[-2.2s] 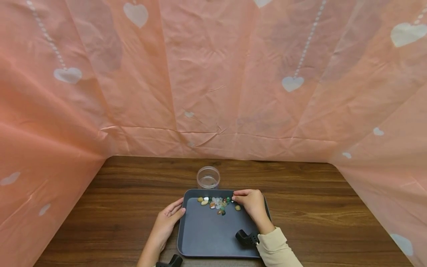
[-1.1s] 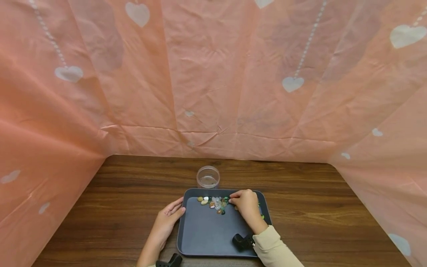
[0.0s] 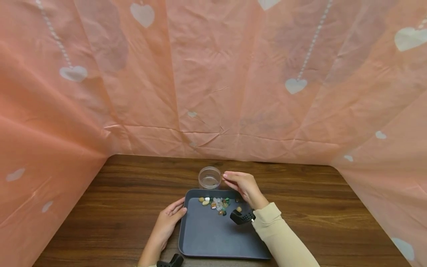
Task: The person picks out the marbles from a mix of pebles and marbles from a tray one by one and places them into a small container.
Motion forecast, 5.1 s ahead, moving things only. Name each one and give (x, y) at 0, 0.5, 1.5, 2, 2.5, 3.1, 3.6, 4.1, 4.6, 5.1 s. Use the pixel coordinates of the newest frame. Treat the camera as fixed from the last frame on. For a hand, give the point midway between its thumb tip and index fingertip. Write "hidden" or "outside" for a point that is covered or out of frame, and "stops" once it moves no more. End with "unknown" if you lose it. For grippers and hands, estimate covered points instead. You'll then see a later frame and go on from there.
small pale glass marble: (223, 177) (211, 176) hidden hidden hidden hidden hidden hidden hidden hidden
green glass marble: (228, 200) (228, 200) (228, 200) (228, 200) (228, 200) (228, 200) (227, 199) (225, 197) (223, 184) (213, 175)
right hand: (229, 174) (215, 174) (215, 177) (232, 184) (233, 190) (231, 198) (230, 199) (231, 196) (230, 183) (219, 174)

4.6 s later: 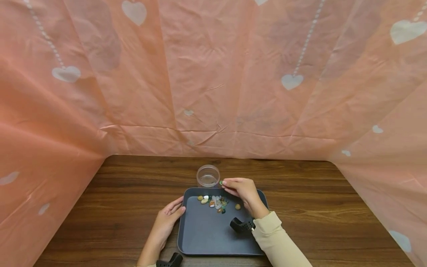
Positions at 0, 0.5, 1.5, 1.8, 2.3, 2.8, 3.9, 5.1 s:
green glass marble: (221, 182) (211, 174) (206, 175) hidden hidden hidden hidden hidden
dark blue glass marble: hidden hidden hidden hidden (222, 198) (222, 198) (221, 198) (218, 183)
right hand: (228, 181) (217, 172) (209, 174) (212, 174) (230, 178) (231, 188) (225, 198) (225, 181)

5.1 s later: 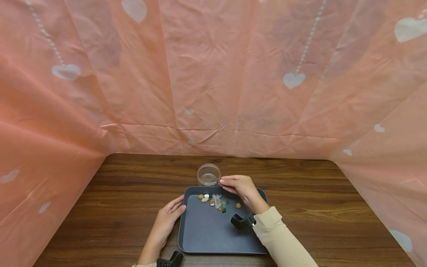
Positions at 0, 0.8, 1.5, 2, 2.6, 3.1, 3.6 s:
dark blue glass marble: (219, 182) (208, 176) (216, 178) hidden hidden hidden hidden
right hand: (225, 180) (213, 175) (233, 172) (264, 179) (279, 191) (270, 201) (270, 202)

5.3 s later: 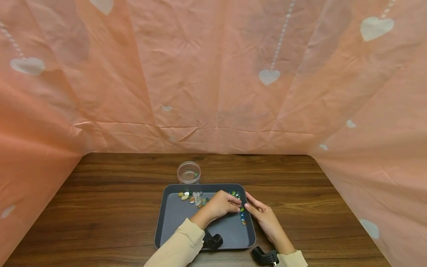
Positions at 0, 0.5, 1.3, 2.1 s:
green and yellow swirl marble: (242, 209) (242, 209) (241, 208) (193, 170)
left hand: (246, 208) (247, 208) (245, 204) (198, 169)

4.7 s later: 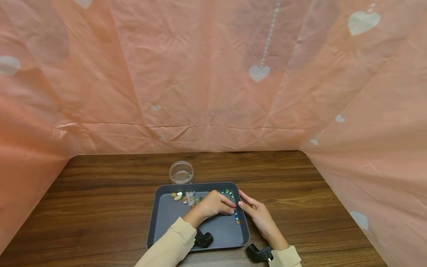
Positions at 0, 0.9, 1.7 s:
blue glass marble: (236, 213) (232, 204) (181, 171)
left hand: (240, 210) (237, 201) (186, 170)

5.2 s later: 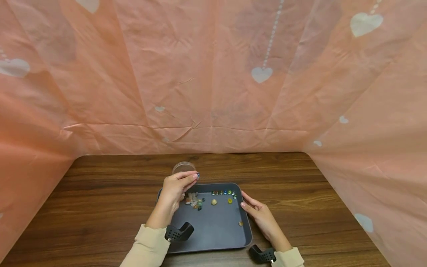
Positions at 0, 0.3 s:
light blue swirl marble: (198, 175) (183, 170)
left hand: (201, 175) (188, 169)

